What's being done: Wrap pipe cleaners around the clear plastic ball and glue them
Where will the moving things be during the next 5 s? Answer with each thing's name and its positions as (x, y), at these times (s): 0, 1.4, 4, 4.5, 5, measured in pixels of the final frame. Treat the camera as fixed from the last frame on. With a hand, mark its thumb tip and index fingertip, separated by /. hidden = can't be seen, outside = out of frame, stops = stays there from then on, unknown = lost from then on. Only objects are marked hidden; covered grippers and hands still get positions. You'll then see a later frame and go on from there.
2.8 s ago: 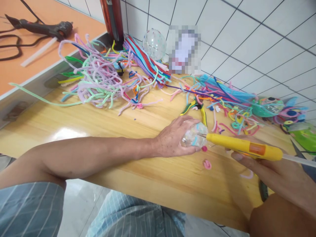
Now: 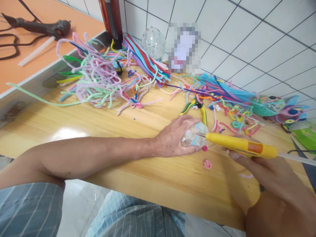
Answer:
clear plastic ball with blue strip: (195, 136) (194, 136) (194, 135) (194, 136) (191, 129)
yellow glue gun: (242, 145) (242, 146) (245, 146) (304, 154) (282, 158)
left hand: (198, 150)/(202, 123) (198, 151)/(203, 123) (198, 150)/(202, 122) (195, 149)/(201, 123) (193, 140)/(192, 115)
right hand: (229, 151)/(223, 150) (231, 150)/(226, 156) (229, 152)/(230, 156) (282, 148)/(283, 157) (274, 161)/(281, 173)

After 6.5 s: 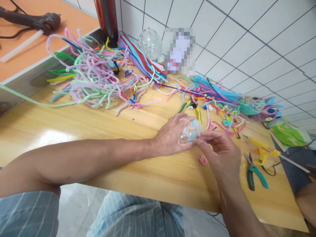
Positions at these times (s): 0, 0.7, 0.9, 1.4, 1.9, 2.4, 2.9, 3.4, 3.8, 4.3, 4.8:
left hand: (196, 143)/(196, 119) (195, 145)/(198, 124) (194, 145)/(196, 123) (195, 146)/(198, 124) (195, 146)/(198, 124) (194, 145)/(197, 122) (193, 144)/(198, 123) (194, 145)/(198, 124) (194, 146)/(198, 123) (191, 146)/(197, 124) (192, 147)/(198, 126)
right hand: (197, 138)/(200, 135) (195, 138)/(199, 136) (196, 138)/(198, 137) (196, 137)/(199, 133) (197, 136)/(199, 133) (197, 138)/(199, 134) (196, 138)/(199, 132) (196, 136)/(197, 133) (198, 137)/(200, 135) (197, 139)/(197, 142) (199, 142)/(198, 145)

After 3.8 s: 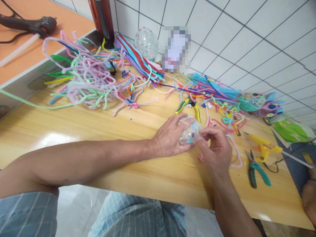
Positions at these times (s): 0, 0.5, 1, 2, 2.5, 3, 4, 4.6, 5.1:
clear plastic ball with blue strip: (190, 131) (190, 132) (191, 132) (189, 132) (188, 131) (188, 131) (183, 136) (189, 132) (187, 138)
long light pink pipe cleaner: (236, 147) (236, 147) (236, 147) (232, 136) (236, 147) (221, 129) (220, 120) (239, 109) (223, 204)
left hand: (193, 144)/(196, 121) (190, 144)/(195, 122) (191, 145)/(196, 124) (190, 144)/(195, 120) (188, 142)/(194, 119) (189, 143)/(193, 117) (182, 148)/(191, 123) (186, 139)/(189, 109) (214, 213)/(225, 200)
right hand: (197, 135)/(199, 133) (195, 137)/(195, 140) (197, 140)/(197, 143) (230, 129)/(230, 135) (233, 132)/(233, 142) (218, 134)/(217, 137) (225, 137)/(221, 138) (252, 128)/(242, 131) (225, 215)/(214, 212)

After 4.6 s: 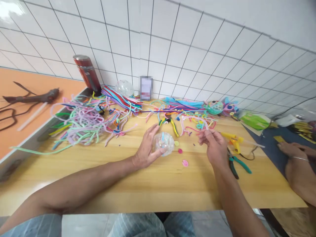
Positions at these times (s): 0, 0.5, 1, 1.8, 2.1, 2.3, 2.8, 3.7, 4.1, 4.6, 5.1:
long light pink pipe cleaner: (195, 118) (189, 200) (186, 209) (187, 161) (181, 140) (182, 136) (177, 134) (172, 126) (177, 117) stops
left hand: (164, 150)/(159, 127) (186, 202)/(192, 189) (174, 198)/(175, 200) (168, 152)/(161, 150) (158, 135)/(152, 134) (155, 130)/(148, 130) (151, 121)/(146, 121) (146, 112)/(145, 119) (143, 111)/(145, 106) (167, 160)/(166, 132) (166, 155)/(164, 130)
right hand: (205, 129)/(202, 133) (190, 199)/(182, 199) (196, 217)/(189, 205) (214, 176)/(215, 176) (206, 149)/(205, 148) (209, 146)/(208, 145) (203, 148)/(200, 148) (197, 140)/(197, 145) (191, 132)/(192, 135) (186, 133)/(188, 129) (229, 147)/(231, 147)

